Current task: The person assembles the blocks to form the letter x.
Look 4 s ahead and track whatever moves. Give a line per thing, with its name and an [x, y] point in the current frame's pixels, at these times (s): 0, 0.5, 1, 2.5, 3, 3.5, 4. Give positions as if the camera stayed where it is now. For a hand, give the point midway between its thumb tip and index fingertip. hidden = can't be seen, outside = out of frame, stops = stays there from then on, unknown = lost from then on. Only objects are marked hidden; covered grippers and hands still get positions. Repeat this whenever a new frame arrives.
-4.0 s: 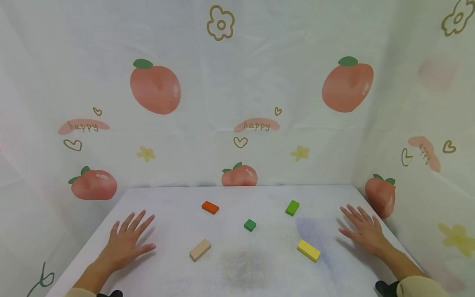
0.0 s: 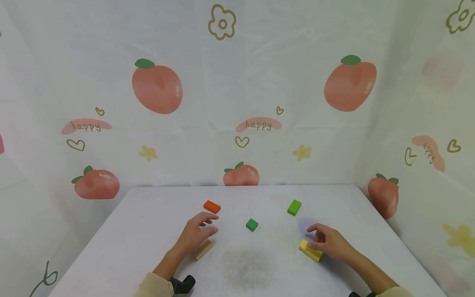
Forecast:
yellow rectangular block: [310, 251] [310, 251] [310, 251] [305, 248] [303, 242] [302, 238] [300, 236]
left hand: [215, 225] [227, 223] [237, 218] [247, 223] stops
right hand: [306, 242] [303, 244] [301, 249] [299, 250] [297, 246] [297, 242] [294, 237]

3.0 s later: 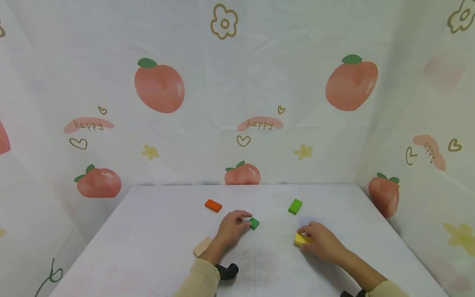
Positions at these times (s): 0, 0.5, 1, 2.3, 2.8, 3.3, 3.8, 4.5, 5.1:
yellow rectangular block: [304, 241] [303, 237] [301, 235] [293, 228] [289, 224] [284, 223] [281, 225] [279, 226] [276, 229]
right hand: [299, 244] [298, 240] [295, 236] [287, 230] [282, 225] [278, 224] [274, 225] [272, 228] [270, 231]

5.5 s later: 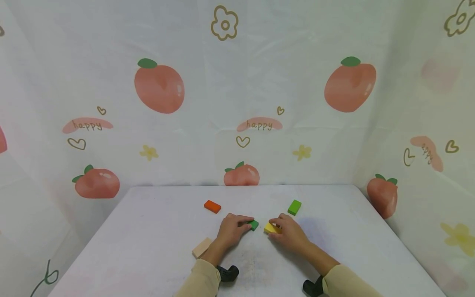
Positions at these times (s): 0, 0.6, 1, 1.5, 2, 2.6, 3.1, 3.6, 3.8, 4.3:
yellow rectangular block: [273, 230] [270, 230] [267, 230] stops
left hand: [250, 225] [250, 225] [250, 224] [250, 224] [251, 225] [251, 224] [251, 224] [251, 224] [252, 225] [257, 234]
right hand: [267, 232] [264, 233] [262, 233] [259, 232] [258, 233] [257, 233] [257, 232] [261, 224] [264, 222] [271, 225]

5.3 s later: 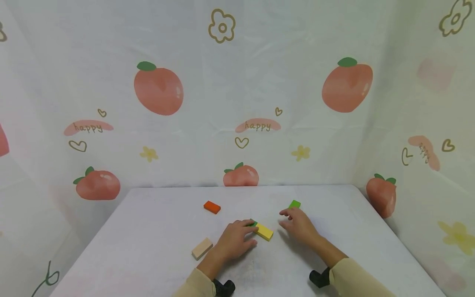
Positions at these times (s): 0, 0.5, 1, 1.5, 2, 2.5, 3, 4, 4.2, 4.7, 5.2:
right hand: [278, 221] [284, 212] [286, 209] [288, 210] [291, 211] [292, 212] [290, 214] [287, 215] [287, 215] [285, 212] [283, 210]

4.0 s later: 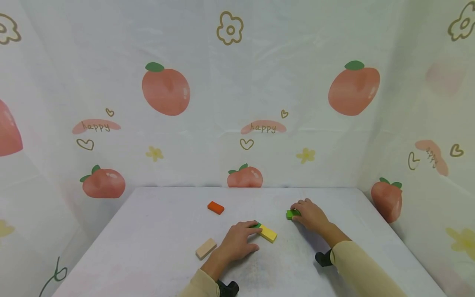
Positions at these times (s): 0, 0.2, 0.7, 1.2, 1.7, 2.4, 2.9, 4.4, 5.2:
light green rectangular block: [293, 214] [293, 214] [292, 211] [289, 208] [286, 210] [279, 215] [275, 218] [265, 219] [263, 218]
right hand: [291, 217] [291, 217] [289, 214] [287, 212] [282, 214] [275, 219] [272, 222] [263, 222] [259, 221]

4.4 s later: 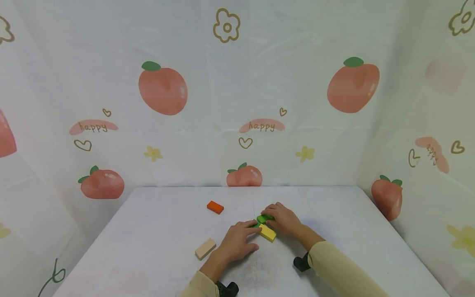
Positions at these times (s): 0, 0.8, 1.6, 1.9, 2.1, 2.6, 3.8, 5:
left hand: [259, 240] [259, 239] [259, 239] [260, 239] [257, 237] [245, 233] [228, 234] [219, 242]

